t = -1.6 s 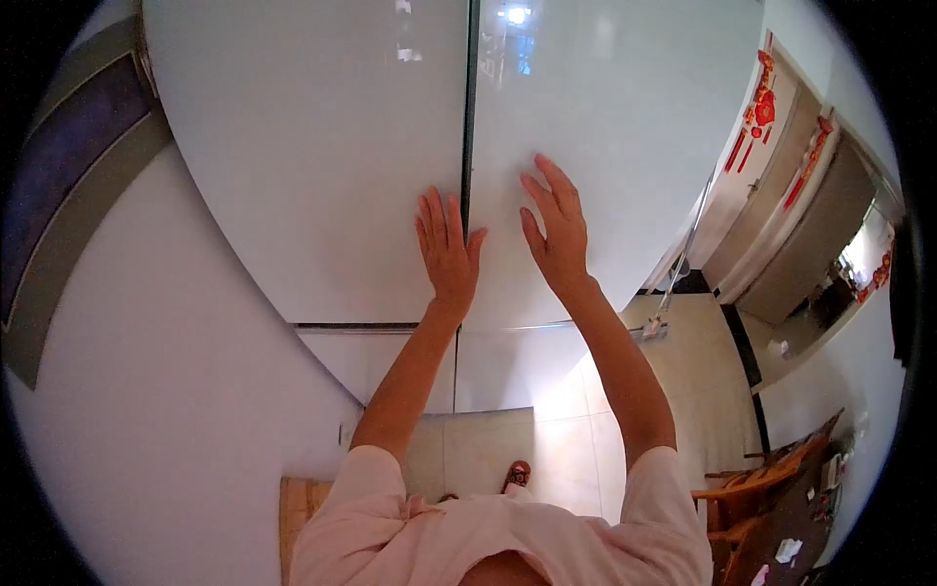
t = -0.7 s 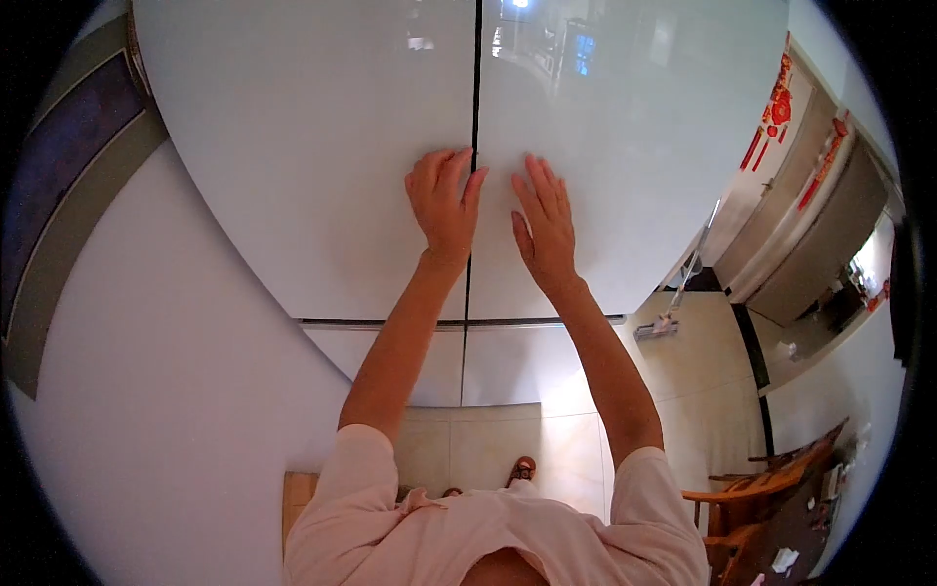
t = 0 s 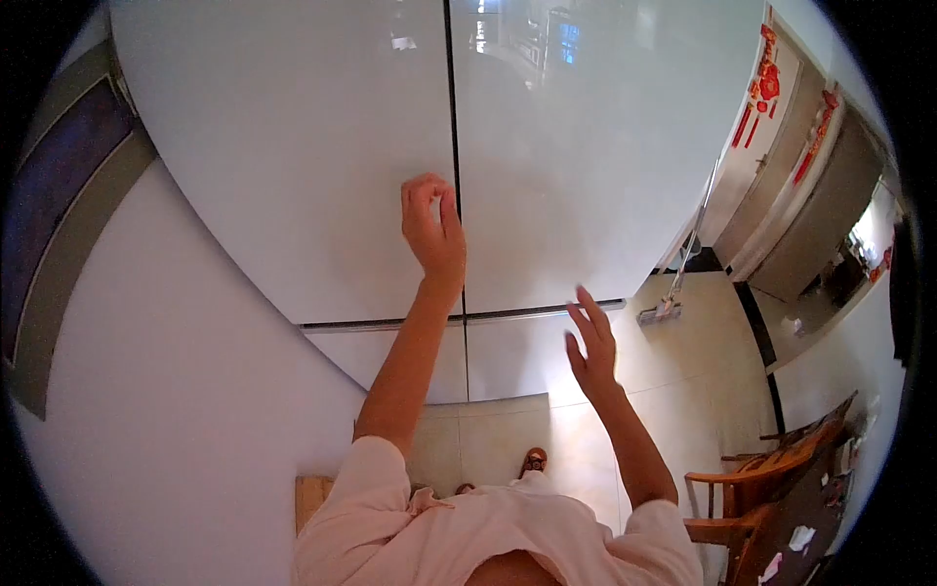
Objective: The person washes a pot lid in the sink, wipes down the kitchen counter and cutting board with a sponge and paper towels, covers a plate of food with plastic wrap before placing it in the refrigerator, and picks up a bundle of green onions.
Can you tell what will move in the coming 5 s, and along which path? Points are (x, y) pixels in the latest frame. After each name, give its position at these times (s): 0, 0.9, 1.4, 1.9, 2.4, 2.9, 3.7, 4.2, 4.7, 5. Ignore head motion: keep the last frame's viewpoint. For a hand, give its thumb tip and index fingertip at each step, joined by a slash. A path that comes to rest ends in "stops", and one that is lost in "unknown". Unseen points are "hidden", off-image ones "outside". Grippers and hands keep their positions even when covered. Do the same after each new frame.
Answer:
left hand: (450, 188)/(446, 189) (697, 315)/(700, 318) (682, 265)/(682, 267) (654, 205)/(658, 206) (627, 165)/(626, 166) (575, 133)/(576, 135) (497, 156)/(505, 162) (508, 128)/(507, 133) (443, 104)/(434, 100) (439, 106)/(432, 103)
right hand: (571, 332)/(569, 304) (705, 436)/(705, 430) (710, 377)/(707, 375) (711, 289)/(709, 290) (685, 211)/(683, 212) (643, 190)/(642, 193) (582, 147)/(583, 151) (551, 129)/(552, 133) (517, 111)/(517, 113) (511, 111)/(513, 113)

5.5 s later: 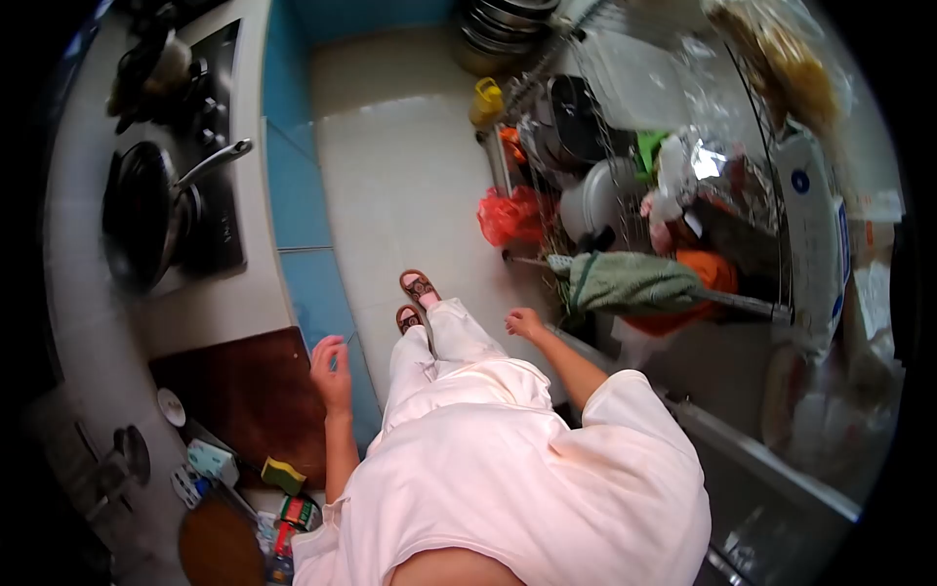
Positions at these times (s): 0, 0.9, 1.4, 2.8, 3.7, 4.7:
bundle of green onions: (560, 266) (560, 266) (560, 266) (564, 272) (537, 334) (443, 432)
left hand: (340, 350)/(340, 351) (418, 347)/(417, 347) (449, 341)/(448, 341) (457, 341)/(454, 339) (437, 367)/(435, 366) (451, 466)/(432, 469)
right hand: (504, 318)/(503, 321) (548, 310)/(548, 308) (556, 253)/(562, 244) (577, 276)/(580, 276) (539, 342)/(543, 324) (440, 438)/(432, 437)

